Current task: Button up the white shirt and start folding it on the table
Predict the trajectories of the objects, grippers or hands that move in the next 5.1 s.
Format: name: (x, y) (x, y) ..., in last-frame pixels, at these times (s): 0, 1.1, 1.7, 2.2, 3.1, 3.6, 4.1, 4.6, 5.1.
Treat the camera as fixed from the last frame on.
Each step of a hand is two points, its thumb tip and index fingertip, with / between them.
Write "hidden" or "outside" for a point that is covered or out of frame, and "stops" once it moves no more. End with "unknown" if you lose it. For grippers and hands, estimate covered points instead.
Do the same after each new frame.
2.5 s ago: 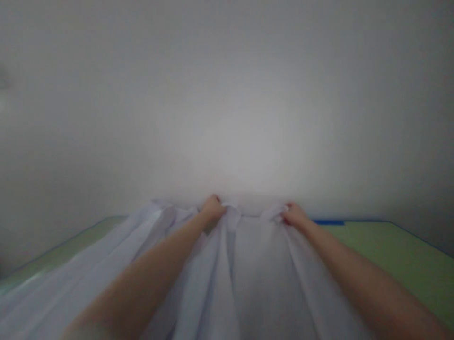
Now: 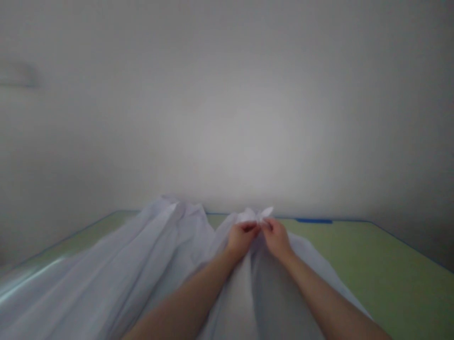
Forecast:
white button-up shirt: (261, 281) (261, 291) (263, 294) (265, 296) (267, 294) (267, 298) (268, 300) stops
left hand: (260, 228)/(261, 229) (256, 230)/(261, 229) (261, 232)/(265, 235) (263, 234)/(264, 234) (262, 247)/(261, 248) (267, 247)/(268, 243) (263, 245)/(263, 245) (263, 235)/(262, 238) (263, 236)/(264, 239)
right hand: (263, 224)/(260, 223) (264, 229)/(262, 237) (263, 234)/(259, 236) (265, 231)/(265, 233) (283, 225)/(279, 222) (275, 233)/(277, 236) (275, 242)/(275, 245) (271, 228)/(273, 233) (269, 234)/(270, 240)

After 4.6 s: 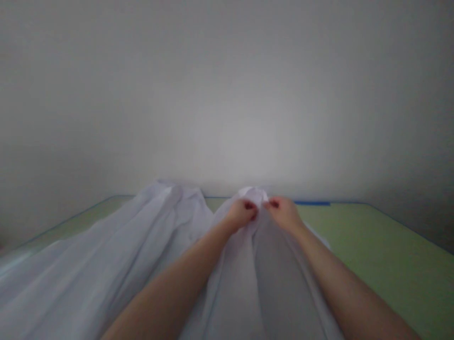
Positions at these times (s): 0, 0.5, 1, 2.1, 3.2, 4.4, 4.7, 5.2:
white button-up shirt: (260, 266) (261, 267) (261, 268) (263, 270) (264, 273) (263, 285) (261, 286) (264, 291)
right hand: (265, 205)/(266, 210) (263, 211)/(264, 216) (263, 214)/(260, 213) (269, 213)/(263, 209) (264, 217)/(263, 218) (263, 218)/(265, 221) (268, 240)/(272, 236) (287, 242)/(291, 245)

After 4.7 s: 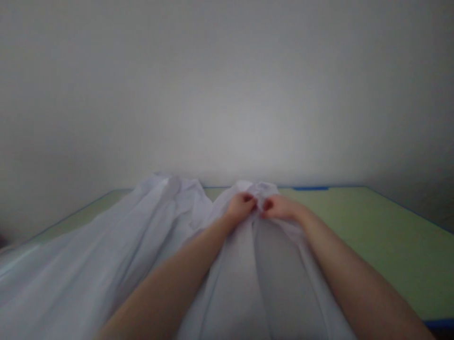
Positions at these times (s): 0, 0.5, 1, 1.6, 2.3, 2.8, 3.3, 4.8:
white button-up shirt: (260, 258) (261, 261) (258, 270) (254, 277) (254, 281) (252, 287) (255, 294) (251, 306)
left hand: (256, 201)/(255, 206) (260, 214)/(253, 213) (231, 249)/(231, 251) (219, 247)/(227, 247) (211, 238)/(214, 241) (240, 239)/(238, 242) (257, 246)/(258, 252) (250, 251)/(251, 250)
right hand: (264, 219)/(268, 216) (281, 219)/(286, 222) (261, 222)/(267, 229) (258, 230)/(261, 237) (264, 233)/(265, 239) (262, 227)/(264, 235) (265, 246)/(262, 250) (262, 260)/(258, 261)

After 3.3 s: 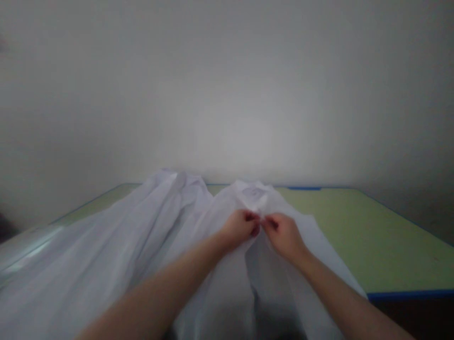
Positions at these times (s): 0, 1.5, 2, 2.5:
white button-up shirt: (255, 257) (252, 264) (251, 267) (255, 268)
right hand: (264, 222)/(262, 226) (261, 232)/(258, 233) (259, 226)/(260, 228) (274, 255)/(282, 256)

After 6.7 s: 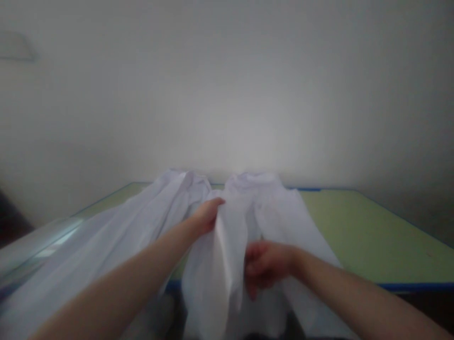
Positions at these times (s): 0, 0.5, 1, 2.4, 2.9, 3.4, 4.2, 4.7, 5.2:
white button-up shirt: (261, 236) (258, 242) (255, 240) (247, 244) (246, 244) (245, 246) (244, 248) (243, 251) (242, 253)
left hand: (227, 204)/(232, 207) (229, 230)/(242, 227) (247, 221)/(245, 222) (239, 222)/(241, 225) (238, 223)/(237, 227) (239, 223)/(238, 228) (243, 228)/(243, 231) stops

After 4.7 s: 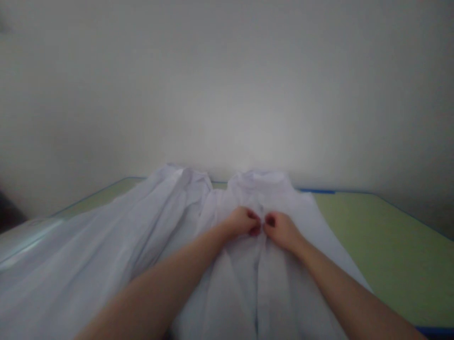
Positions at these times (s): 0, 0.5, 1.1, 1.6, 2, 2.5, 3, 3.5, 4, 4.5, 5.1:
white button-up shirt: (261, 251) (261, 253) (260, 254) (258, 253) (259, 252) (264, 251) (266, 259) (267, 257) (273, 262) (275, 262) (277, 261)
left hand: (260, 225)/(259, 229) (260, 226)/(259, 228) (261, 223)/(260, 226) (260, 222)/(259, 227) (260, 221)/(260, 226) (250, 268)/(255, 258) (263, 279)/(263, 272) (259, 270)/(267, 271) (268, 270)/(274, 270) (270, 271)/(275, 263) (271, 267)/(274, 266)
right hand: (266, 226)/(266, 227) (265, 227)/(262, 226) (264, 226)/(261, 224) (262, 224)/(264, 228) (267, 225)/(266, 227) (267, 223)/(269, 225) (269, 260)/(272, 259) (269, 266)/(276, 275) (281, 268)/(284, 276) (282, 263)/(284, 271) (284, 265)/(282, 269)

